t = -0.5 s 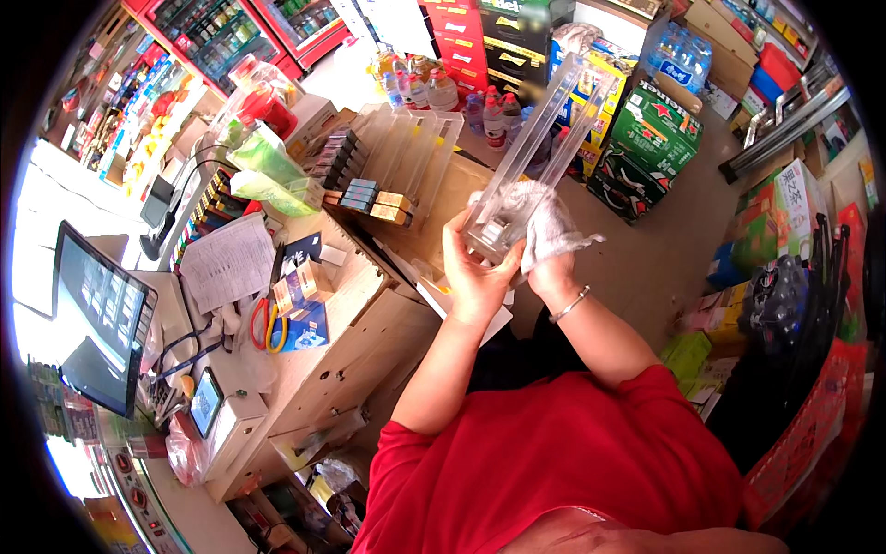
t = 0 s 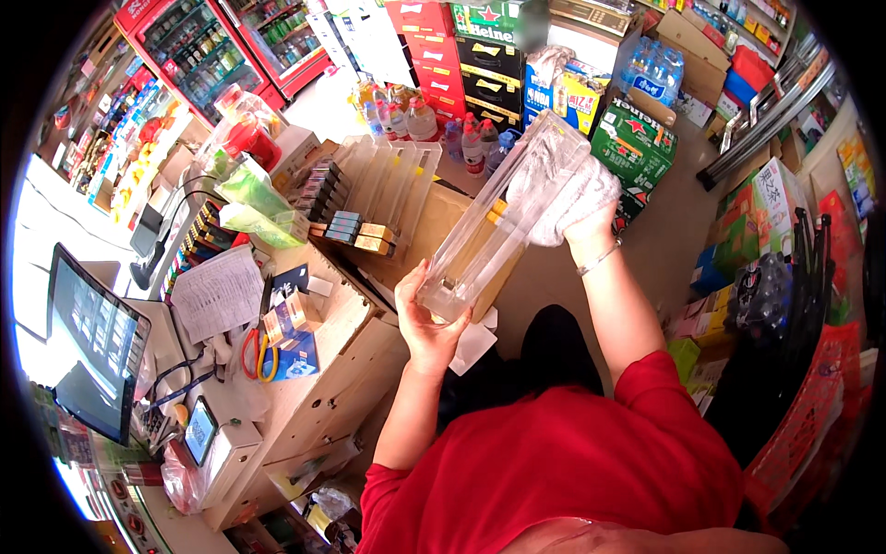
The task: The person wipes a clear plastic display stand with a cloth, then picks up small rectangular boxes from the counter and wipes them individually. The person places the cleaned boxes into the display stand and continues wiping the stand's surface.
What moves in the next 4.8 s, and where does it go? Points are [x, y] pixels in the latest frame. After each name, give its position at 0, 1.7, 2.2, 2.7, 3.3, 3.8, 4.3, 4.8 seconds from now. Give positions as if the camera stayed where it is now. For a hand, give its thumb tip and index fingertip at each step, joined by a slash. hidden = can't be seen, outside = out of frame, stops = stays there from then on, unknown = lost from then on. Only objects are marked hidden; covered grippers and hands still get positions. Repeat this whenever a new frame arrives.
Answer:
long clear plastic display tray: [501, 215] [450, 200] [461, 264] [455, 280] [454, 244] [464, 224] [461, 239] [446, 228]
white cleaning cloth: [570, 194] [514, 248] [466, 246] [465, 240] [552, 181] [494, 256] [511, 217] [491, 244]
left hand: [473, 301]/[423, 270] [461, 289]/[416, 274] [459, 305]/[426, 273] [465, 306]/[422, 272] [452, 308]/[401, 281] [457, 294]/[446, 269] [467, 301]/[421, 278] [460, 272]/[415, 263]
right hand: [602, 155]/[571, 134] [518, 214]/[506, 204] [445, 256]/[436, 239] [452, 229]/[451, 205] [576, 143]/[565, 150] [483, 231]/[473, 236] [522, 186]/[522, 185] [471, 240]/[467, 229]

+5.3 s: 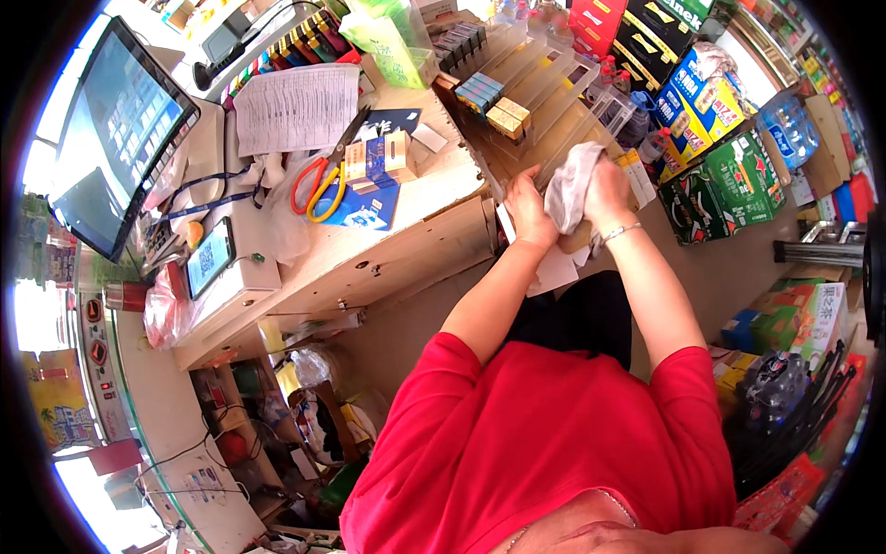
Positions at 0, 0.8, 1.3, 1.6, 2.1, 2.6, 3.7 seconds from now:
white cleaning cloth: [572, 187] [590, 162] [595, 172] [563, 194] [555, 208] [553, 210] [574, 185]
left hand: [554, 190]/[537, 167] [544, 175]/[553, 146] [563, 150]/[565, 145] [564, 149]/[572, 142] stops
right hand: [567, 169]/[578, 155] [580, 152]/[587, 142] [575, 170]/[583, 155] [565, 192]/[566, 181] [568, 201]/[571, 198] [569, 196]/[571, 197] [598, 196]/[584, 174]

